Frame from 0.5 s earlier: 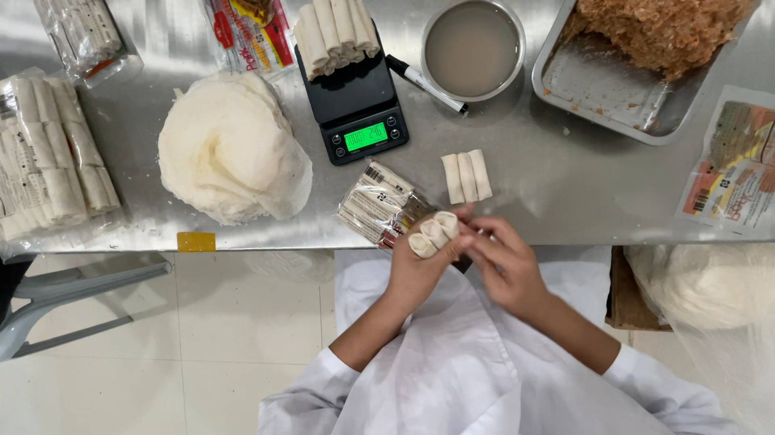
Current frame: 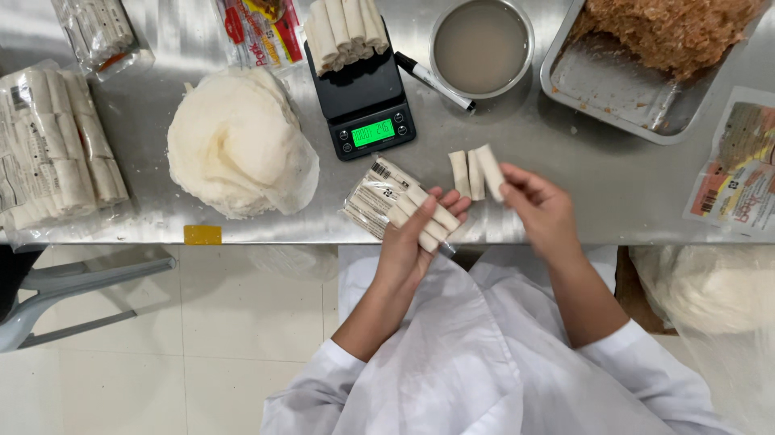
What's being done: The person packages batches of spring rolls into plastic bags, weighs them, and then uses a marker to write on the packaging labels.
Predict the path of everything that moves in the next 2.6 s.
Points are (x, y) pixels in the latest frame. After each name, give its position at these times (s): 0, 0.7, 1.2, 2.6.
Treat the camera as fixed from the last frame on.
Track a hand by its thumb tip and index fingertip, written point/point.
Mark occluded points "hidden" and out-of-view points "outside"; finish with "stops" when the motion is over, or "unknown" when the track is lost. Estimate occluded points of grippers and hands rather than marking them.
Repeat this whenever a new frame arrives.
bunch of spring rolls: (424, 219) (412, 209) (434, 231) (435, 242)
single spring roll: (492, 173) (425, 195) (450, 228) hidden
single spring roll: (476, 175) (476, 175) (463, 218) hidden
left hand: (435, 200)/(442, 189) (425, 195)/(422, 184) (460, 232)/(448, 231) (392, 208)/(375, 172)
right hand: (504, 191)/(505, 169) (482, 190)/(485, 164) (477, 240)/(474, 217) (448, 261)/(454, 214)

